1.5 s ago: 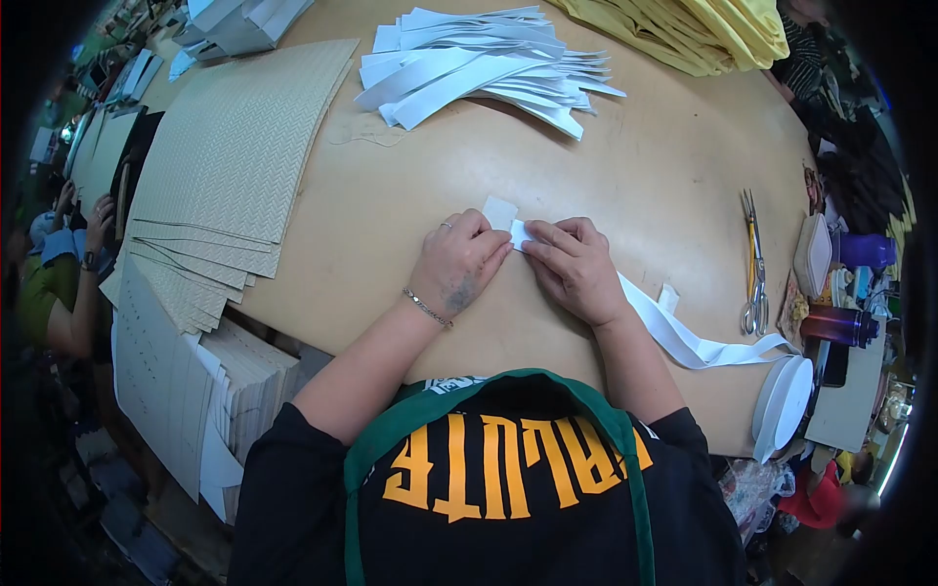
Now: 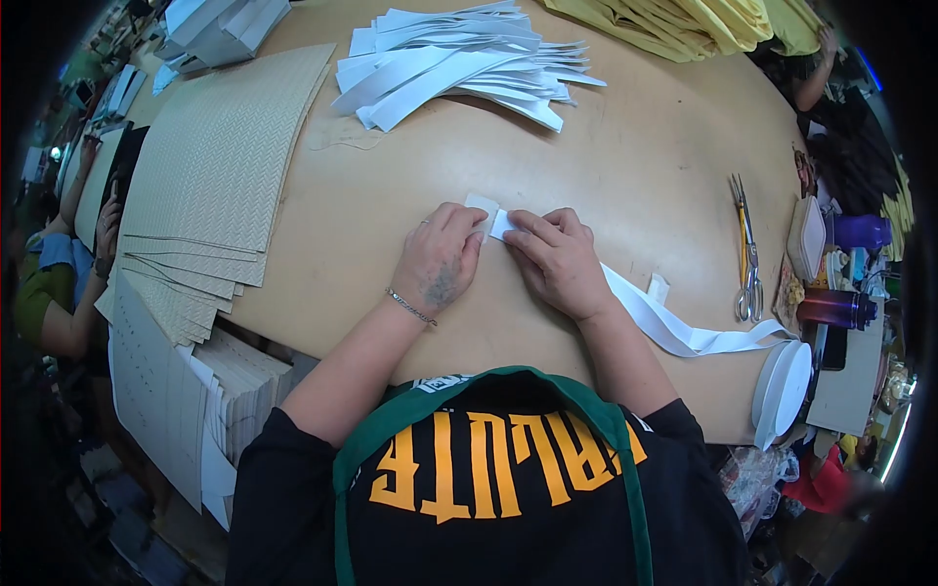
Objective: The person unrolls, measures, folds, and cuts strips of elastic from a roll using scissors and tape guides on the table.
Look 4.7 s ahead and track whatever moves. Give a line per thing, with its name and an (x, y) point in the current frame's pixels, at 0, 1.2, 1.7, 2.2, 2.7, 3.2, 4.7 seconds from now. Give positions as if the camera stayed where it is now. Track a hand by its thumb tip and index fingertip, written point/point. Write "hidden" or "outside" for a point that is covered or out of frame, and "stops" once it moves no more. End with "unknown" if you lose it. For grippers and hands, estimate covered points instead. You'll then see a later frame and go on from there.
white elastic band from roll: (642, 309) (625, 296) (625, 278) (620, 274) (623, 276) (609, 270) (638, 283)
left hand: (473, 236)/(478, 218) (505, 258)/(496, 252) (498, 260)/(491, 250) (510, 270)/(557, 247) (508, 271)/(561, 251) (513, 281)/(552, 248) (532, 272)/(554, 248)
right hand: (521, 255)/(512, 238) (662, 350)/(677, 317) (683, 309)/(699, 315) (684, 303)/(713, 289) (602, 319)/(633, 288) (603, 321)/(631, 289) (567, 324)/(602, 283)

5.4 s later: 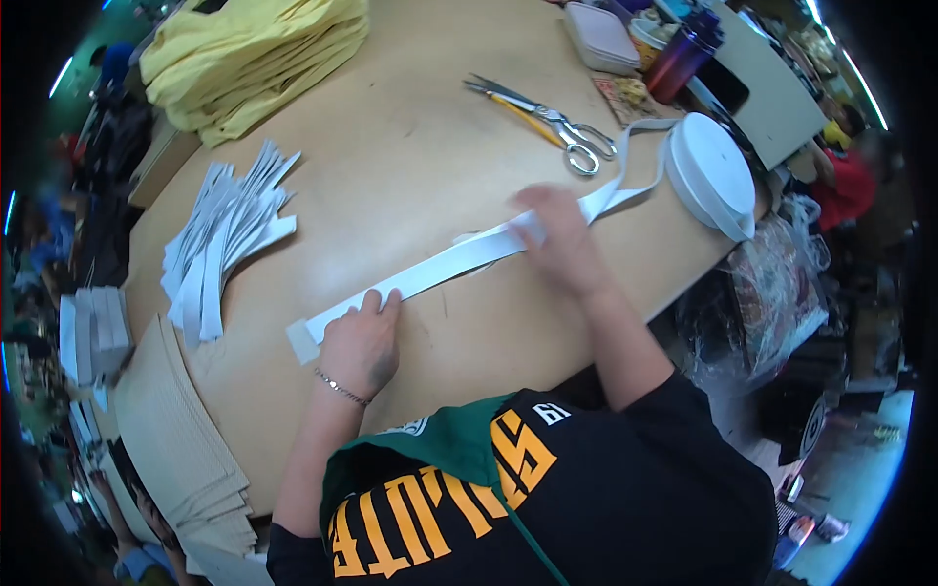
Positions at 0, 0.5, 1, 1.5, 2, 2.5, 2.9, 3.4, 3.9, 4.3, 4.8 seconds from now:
white elastic band from roll: (469, 253) (487, 246) (468, 253) (474, 251) (459, 256) (456, 256) (455, 259) (455, 262) (493, 246) (543, 230) (543, 230)
large metal scissors: (548, 117) (547, 116) (601, 101) (579, 375) (522, 364) (498, 343) (494, 338) (495, 334) (497, 334) (500, 329) (567, 111)
right hand: (508, 233)/(517, 202) (581, 155)/(585, 147) (580, 125)/(597, 143) (608, 429)/(623, 428) (545, 411)/(561, 422) (510, 388)/(524, 405) (502, 388)/(520, 402) (502, 386)/(515, 403) (498, 385)/(523, 406) (507, 387)/(526, 401) (575, 161)/(600, 162)

